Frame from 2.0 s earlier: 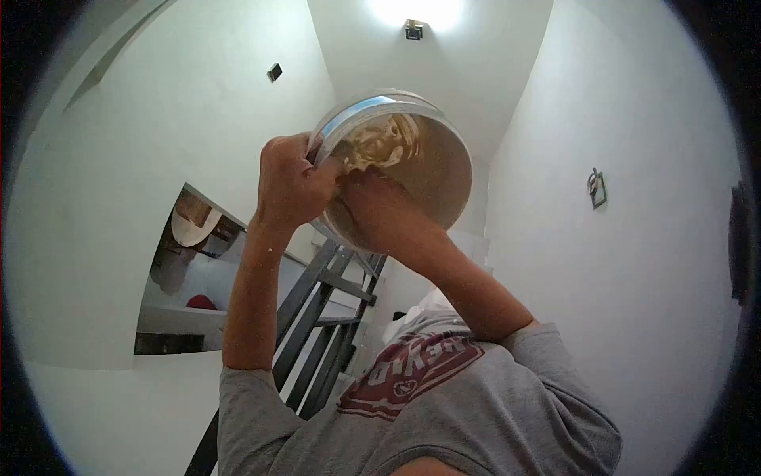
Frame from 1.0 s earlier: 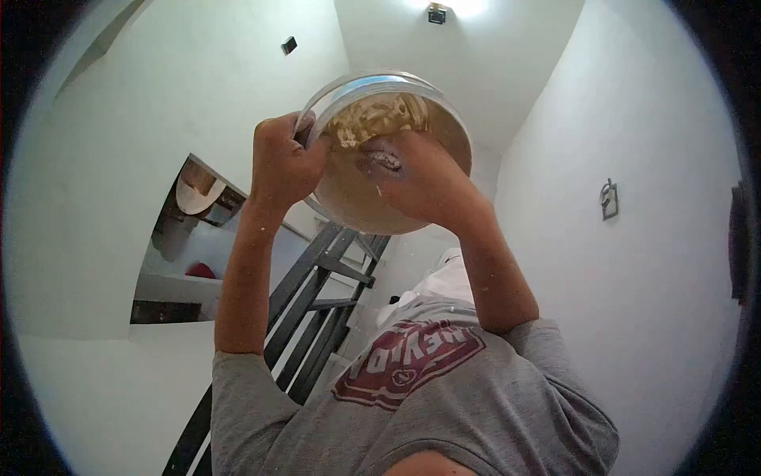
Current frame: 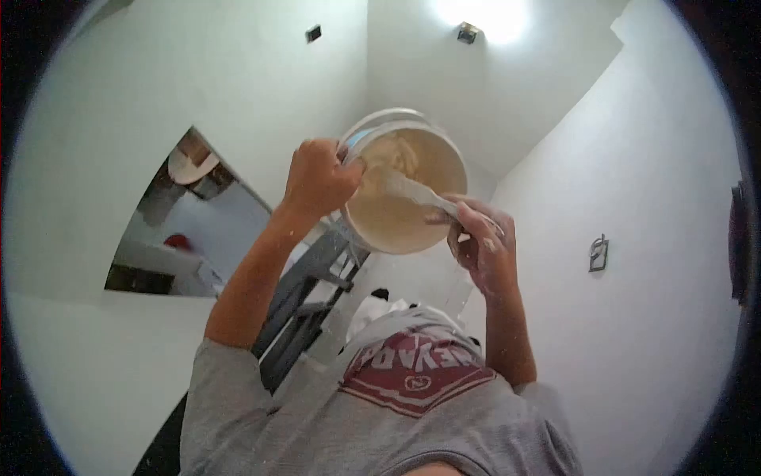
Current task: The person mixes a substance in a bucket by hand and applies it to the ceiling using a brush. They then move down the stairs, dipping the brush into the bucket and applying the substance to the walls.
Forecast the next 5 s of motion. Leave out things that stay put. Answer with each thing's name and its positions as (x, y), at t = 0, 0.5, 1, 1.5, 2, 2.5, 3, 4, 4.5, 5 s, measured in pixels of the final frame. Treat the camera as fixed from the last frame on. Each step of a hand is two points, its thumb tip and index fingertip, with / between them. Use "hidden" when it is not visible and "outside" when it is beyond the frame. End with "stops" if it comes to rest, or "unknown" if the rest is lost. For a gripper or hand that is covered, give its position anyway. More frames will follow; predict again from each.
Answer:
white paint bucket with blue label: (401, 186) (401, 181) (402, 211) (449, 227) (426, 219) (433, 224) (438, 215) (425, 210) (428, 210) (439, 237)
paint-covered brush: (423, 195) (523, 215) hidden hidden hidden hidden hidden hidden hidden hidden
left hand: (355, 161)/(338, 167) (343, 161)/(328, 175) (360, 185)/(341, 195) (427, 198)/(405, 201) (399, 195)/(379, 203) (395, 199)/(377, 205) (400, 186)/(385, 190) (390, 184)/(378, 185) (397, 187)/(385, 188) (409, 204)/(395, 200)
right hand: (457, 209)/(439, 204) (574, 279)/(550, 243) unknown

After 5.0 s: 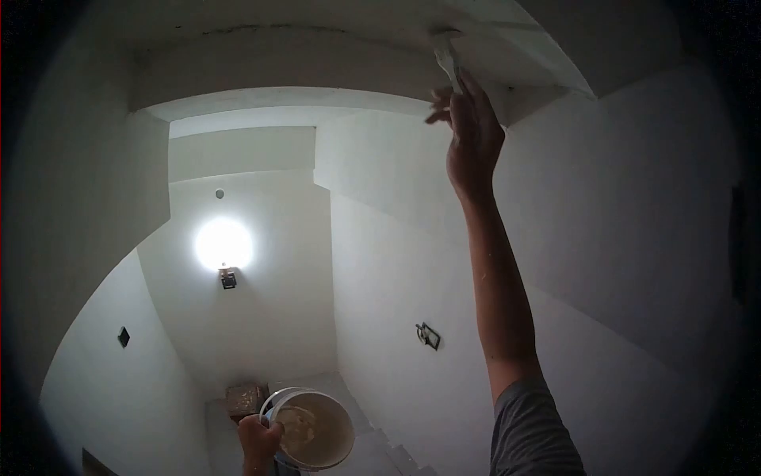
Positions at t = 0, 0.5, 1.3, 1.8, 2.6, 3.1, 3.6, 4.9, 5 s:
white paint bucket with blue label: (312, 428) (306, 427) (306, 424) (304, 423) (291, 423) (298, 426) (308, 427) stops
paint-covered brush: (449, 64) (504, 87) (467, 76) (471, 61) (482, 72) (483, 60) (480, 69) (332, 418) (334, 421)
left hand: (276, 425)/(268, 430) (275, 426)/(268, 431) (273, 423)/(266, 431) (268, 421)/(263, 429) (259, 422)/(255, 422) (263, 422)/(259, 427) (275, 424)/(268, 432) stops
right hand: (461, 95)/(456, 73) (508, 110)/(504, 94) (468, 124)/(466, 101) (488, 101)/(491, 75) (490, 96)/(498, 95) (482, 84)/(494, 98) (481, 99)/(489, 106) (352, 422)/(346, 435) (351, 424)/(343, 438)

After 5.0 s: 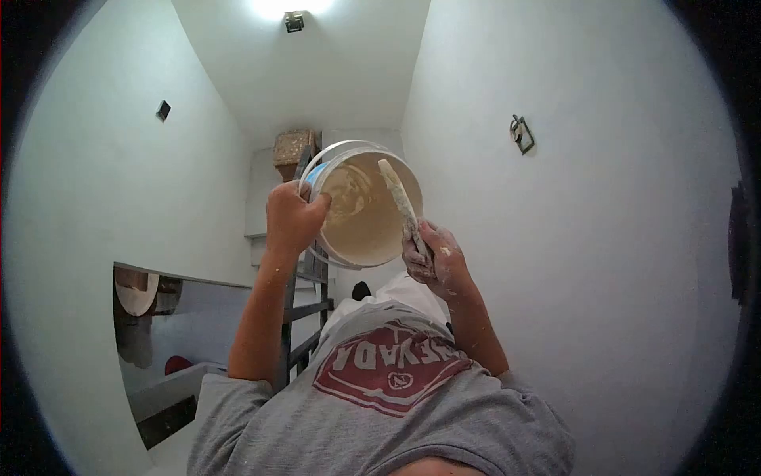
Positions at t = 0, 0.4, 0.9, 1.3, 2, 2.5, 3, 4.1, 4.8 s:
white paint bucket with blue label: (363, 206) (361, 204) (357, 215) (363, 221) (357, 222) (365, 224) (365, 226) (328, 214) (325, 198)
left hand: (322, 196)/(313, 207) (323, 196)/(308, 206) (323, 201)/(309, 208) (316, 213)/(305, 217) (320, 210)/(304, 210) (328, 213)/(314, 212) (326, 213)/(312, 214) (293, 209)/(278, 212) (282, 196)/(268, 208)

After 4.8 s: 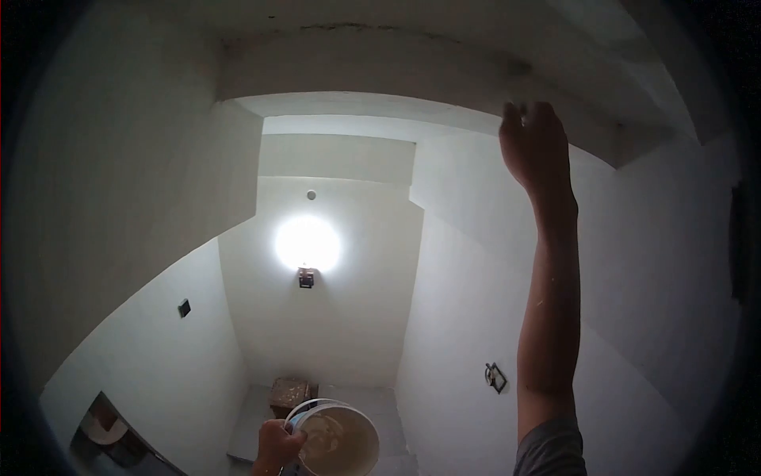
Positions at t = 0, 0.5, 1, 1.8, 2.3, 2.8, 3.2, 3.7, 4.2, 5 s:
white paint bucket with blue label: (335, 439) (318, 419) (327, 428) (333, 410) (333, 411) (339, 420) (345, 430) (337, 424) (359, 431) (374, 451)
paint-covered brush: (521, 95) (386, 307) (347, 442) (352, 425) (355, 413) (369, 423) (369, 447) (351, 453) (386, 434) (626, 111)
left hand: (303, 432)/(290, 438) (290, 416)/(280, 420) (307, 427)/(293, 429) (316, 414)/(303, 418) (305, 411)/(299, 415) (316, 419)/(309, 421) (316, 425)/(308, 427) (308, 419)/(300, 420) (326, 429)/(319, 435) (341, 445)/(334, 447)
right hand: (512, 104)/(518, 121) (392, 347)/(397, 349) (363, 460)/(363, 452) (338, 443)/(343, 438) (379, 429)/(376, 426) (400, 432)/(389, 437) (393, 447)/(384, 455) (361, 456)/(366, 452) (424, 441)/(416, 448) (662, 146)/(643, 131)

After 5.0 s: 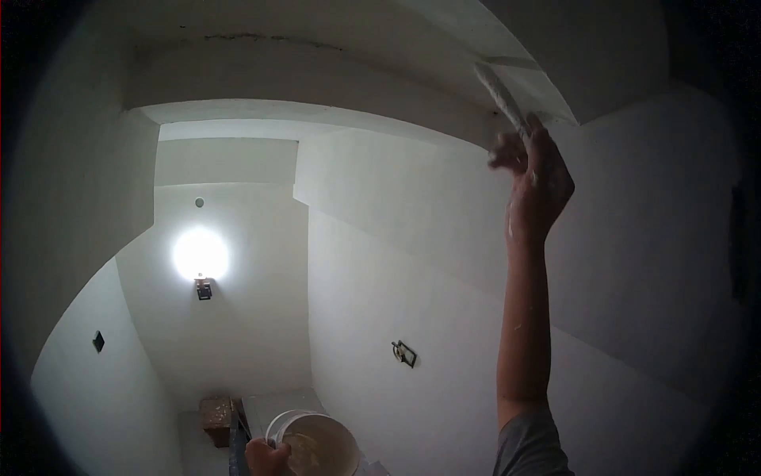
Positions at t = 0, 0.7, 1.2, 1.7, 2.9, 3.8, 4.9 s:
white paint bucket with blue label: (316, 446) (311, 445) (319, 447) (318, 446) (303, 436) (308, 443) (310, 440)
paint-covered brush: (504, 102) (527, 56) (500, 81) (478, 76) (430, 66) (448, 78) (505, 91)
left hand: (285, 449)/(279, 452) (281, 445)/(275, 453) (291, 449)/(280, 453) (290, 447)/(278, 450) (278, 439)/(264, 451) (280, 441)/(268, 445) (278, 442)/(270, 449)
right hand: (539, 131)/(522, 119) (549, 126)/(541, 87) (509, 115)/(504, 93) (481, 116)/(480, 91) (480, 115)/(465, 95) (471, 138)/(475, 104) (506, 122)/(514, 101)

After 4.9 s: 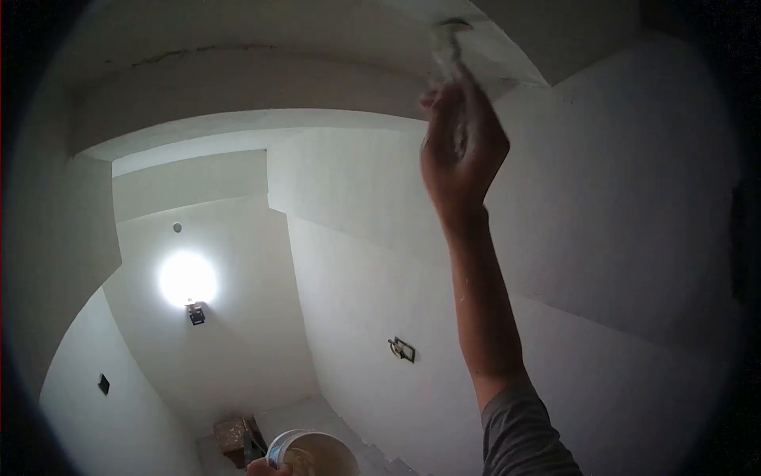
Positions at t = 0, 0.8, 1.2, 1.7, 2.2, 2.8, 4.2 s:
paint-covered brush: (451, 59) (533, 92) (440, 43) (414, 16) (424, 12) (478, 72) (418, 68)
left hand: (283, 462)/(277, 470) (290, 463)/(284, 473) (293, 465)/(282, 470) (288, 462)/(279, 471) (290, 464)/(281, 469) (298, 465)/(283, 470) (287, 459)/(278, 464)
right hand: (457, 95)/(463, 70) (524, 135)/(527, 109) (450, 91)/(457, 59) (422, 81)/(437, 33) (419, 91)/(436, 40) (445, 105)/(464, 76) (402, 90)/(411, 66)

